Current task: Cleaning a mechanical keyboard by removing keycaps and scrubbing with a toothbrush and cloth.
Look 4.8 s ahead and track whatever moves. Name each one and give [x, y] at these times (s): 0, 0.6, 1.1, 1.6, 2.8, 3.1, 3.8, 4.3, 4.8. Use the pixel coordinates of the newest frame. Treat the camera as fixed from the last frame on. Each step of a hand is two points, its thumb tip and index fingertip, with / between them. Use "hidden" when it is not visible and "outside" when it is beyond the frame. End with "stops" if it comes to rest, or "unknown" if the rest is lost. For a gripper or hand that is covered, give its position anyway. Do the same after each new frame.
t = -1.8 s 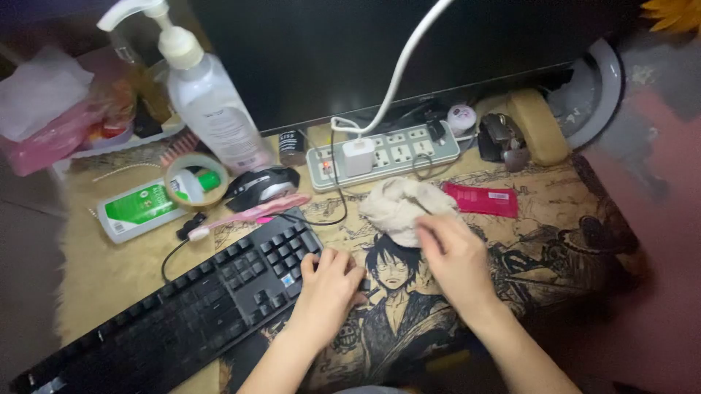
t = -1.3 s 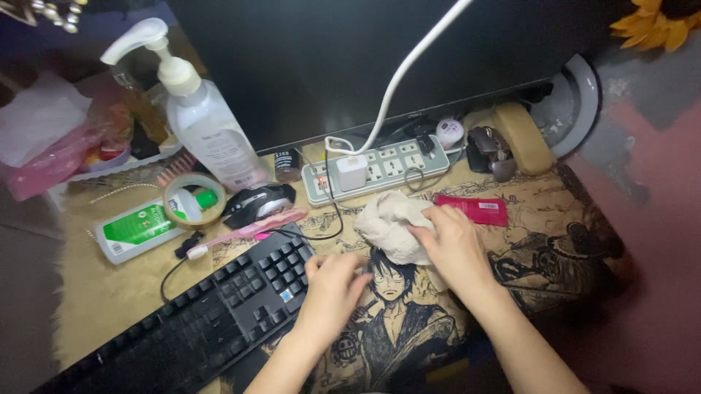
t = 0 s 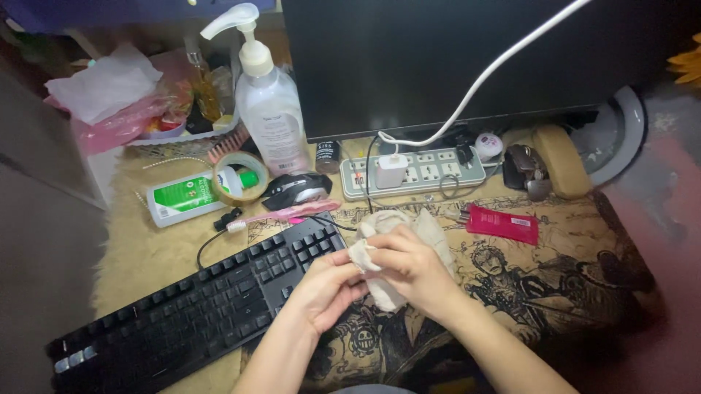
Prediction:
off-white cloth: [392, 246] [391, 264] [392, 274] [389, 268] [388, 262] [399, 263] [389, 268] stops
left hand: [365, 261]/[374, 249] [364, 265]/[371, 253] [366, 265]/[362, 247] [369, 271]/[368, 249] [367, 272]/[355, 235] [361, 264]/[362, 247] [366, 284]/[363, 255] [363, 267]/[361, 246] [369, 280]/[367, 261]
right hand: [375, 275]/[364, 257] [376, 278]/[366, 258] [375, 274]/[363, 265] [384, 254]/[378, 249] [381, 255]/[375, 239] [403, 251]/[392, 233] [374, 288]/[367, 269] [377, 277]/[373, 261] [381, 265]/[375, 252]

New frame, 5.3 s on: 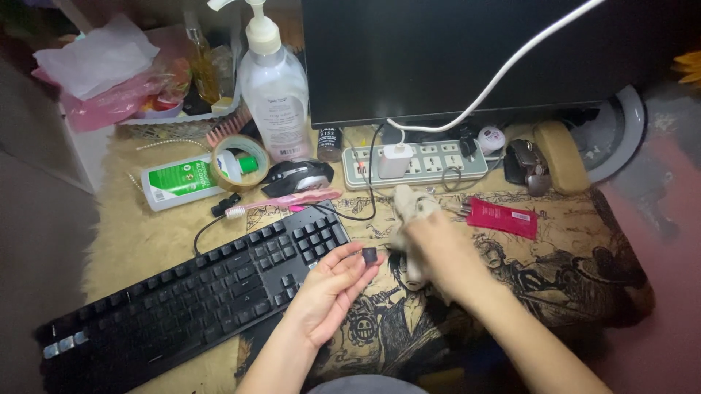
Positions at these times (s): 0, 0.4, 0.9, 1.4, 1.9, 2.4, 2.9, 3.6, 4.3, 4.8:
off-white cloth: [414, 219] [396, 226] stops
black mechanical keyboard: [195, 297] [195, 297] [195, 297] [195, 297] [195, 297] [195, 297] [195, 297] [213, 296] [241, 271] [301, 253]
black keycap: [369, 255] [351, 262] [311, 267] [307, 265] [310, 264] [307, 268] [408, 264] stops
left hand: [357, 262]/[362, 247] [337, 269]/[342, 258] [306, 281]/[298, 264] [304, 275]/[298, 261] [303, 270]/[301, 258] [299, 273]/[295, 264] [237, 254]/[222, 238] [108, 288]/[43, 306] [116, 284]/[56, 307] [197, 232]/[149, 229]
right hand: [414, 248]/[408, 233] [354, 273]/[351, 252] [316, 278]/[314, 260] [332, 258]/[322, 237] [332, 285]/[310, 265] [337, 283]/[309, 265] [360, 257]/[331, 235] [356, 237]/[350, 214] [356, 214]/[358, 185] [427, 227]/[434, 196]

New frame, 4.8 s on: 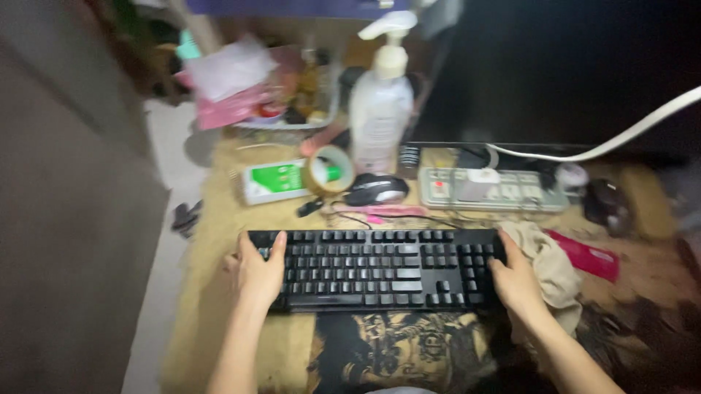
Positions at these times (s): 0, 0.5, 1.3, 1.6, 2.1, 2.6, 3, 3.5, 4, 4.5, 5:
off-white cloth: [548, 274] [535, 272] [633, 288] stops
black mechanical keyboard: [375, 269] [386, 275] [386, 275] [386, 275] [386, 275] [386, 275] [386, 275] [386, 275] [386, 275] [384, 281] [378, 289]
left hand: [282, 237]/[238, 229] [310, 240]/[271, 215] [416, 268]/[412, 237] [420, 264]/[418, 255] [417, 271]/[420, 254] [427, 266]/[427, 258] [409, 264]/[411, 244] [434, 280]/[431, 263] [448, 265]/[447, 251] [460, 295]/[430, 238] [454, 303]/[424, 249]
right hand: [493, 260]/[501, 230] [529, 293]/[547, 237] [574, 286]/[570, 267] [567, 257]/[561, 242] [466, 302]/[486, 250] [512, 282]/[504, 258] [498, 323]/[483, 326] [538, 275]/[534, 261] [465, 268]/[468, 252] [460, 271]/[463, 258] [458, 279]/[461, 265]

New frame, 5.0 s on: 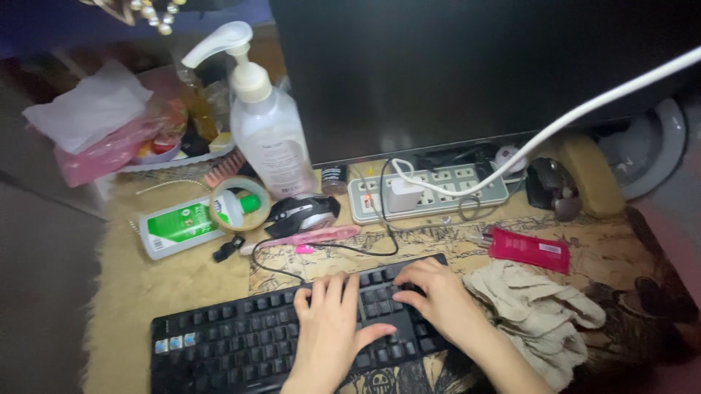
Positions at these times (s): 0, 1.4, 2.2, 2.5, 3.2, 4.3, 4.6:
black keycap: hidden hidden hidden [391, 293] [391, 292] [410, 247] [409, 247]
thin black cable: [395, 244] [395, 244] [395, 244] [395, 244] [395, 244] [397, 254] [352, 212]
left hand: [391, 330]/[355, 273] [384, 308]/[378, 294] [384, 307]/[379, 293] [382, 306]/[379, 288] [372, 302]/[374, 290] [369, 271]/[364, 261] [331, 226]/[328, 222]
right hand: [397, 299]/[400, 282] [396, 305]/[403, 288] [398, 306]/[397, 287] [399, 303]/[398, 288] [403, 291]/[406, 276] [410, 252]/[410, 240] [412, 253]/[411, 239]

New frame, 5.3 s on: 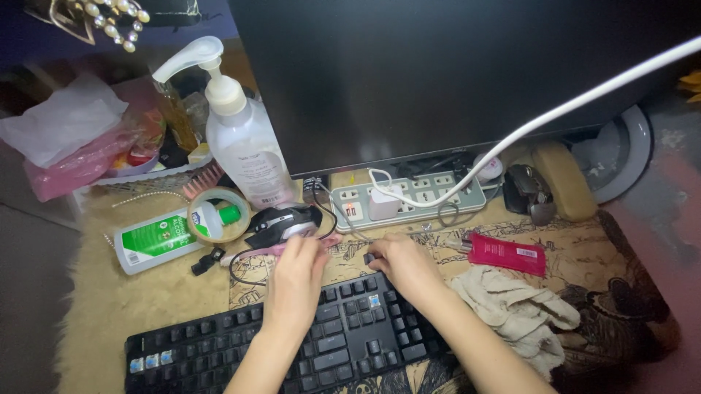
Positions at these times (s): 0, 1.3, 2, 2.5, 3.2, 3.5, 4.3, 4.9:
black keycap: hidden hidden [355, 300] [351, 260] stops
black keycap: hidden hidden [345, 302] [333, 262] stops
left hand: [327, 257]/[320, 250] [346, 316]/[341, 300] [344, 310]/[339, 295] [335, 269]/[332, 258] [341, 272]/[334, 258] [362, 330]/[354, 304] [362, 343]/[358, 319] [361, 336]/[361, 319]
right hand: [373, 266]/[373, 253] [362, 308]/[363, 299] [362, 304]/[363, 292] [353, 268]/[353, 255] [372, 277]/[369, 267] [380, 324]/[379, 303] [375, 339]/[373, 317] [378, 332]/[374, 314]

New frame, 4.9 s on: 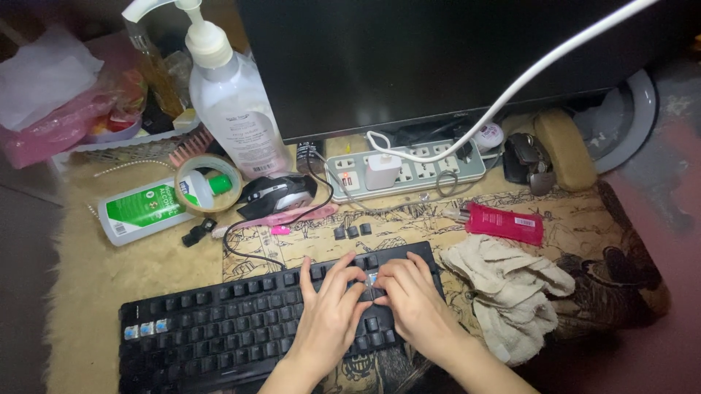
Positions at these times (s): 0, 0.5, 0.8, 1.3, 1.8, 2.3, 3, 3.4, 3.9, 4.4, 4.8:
black keycap: hidden hidden hidden [381, 285] [379, 238] [370, 241] hidden hidden hidden hidden [367, 242]
black keycap: [367, 295] [367, 295] [367, 295] [367, 293] [366, 290] [350, 252] [360, 246] [362, 235] [360, 241] stops
left hand: [365, 305]/[365, 289] [366, 301]/[365, 287] [369, 305]/[368, 284] [356, 295]/[365, 287] [353, 290]/[359, 285] [337, 255]/[345, 249] [346, 244]/[349, 230] [355, 237]/[351, 228] [354, 306]/[346, 282] [350, 307]/[345, 288] [330, 299]/[334, 281]
right hand: [382, 301]/[378, 284] [382, 300]/[382, 281] [383, 303]/[380, 283] [390, 296]/[383, 279] [381, 246]/[381, 233] [380, 244]/[374, 234] [368, 251]/[362, 239] [362, 249]/[362, 228] [362, 247]/[361, 231] [360, 247]/[357, 236] [357, 309]/[354, 288]

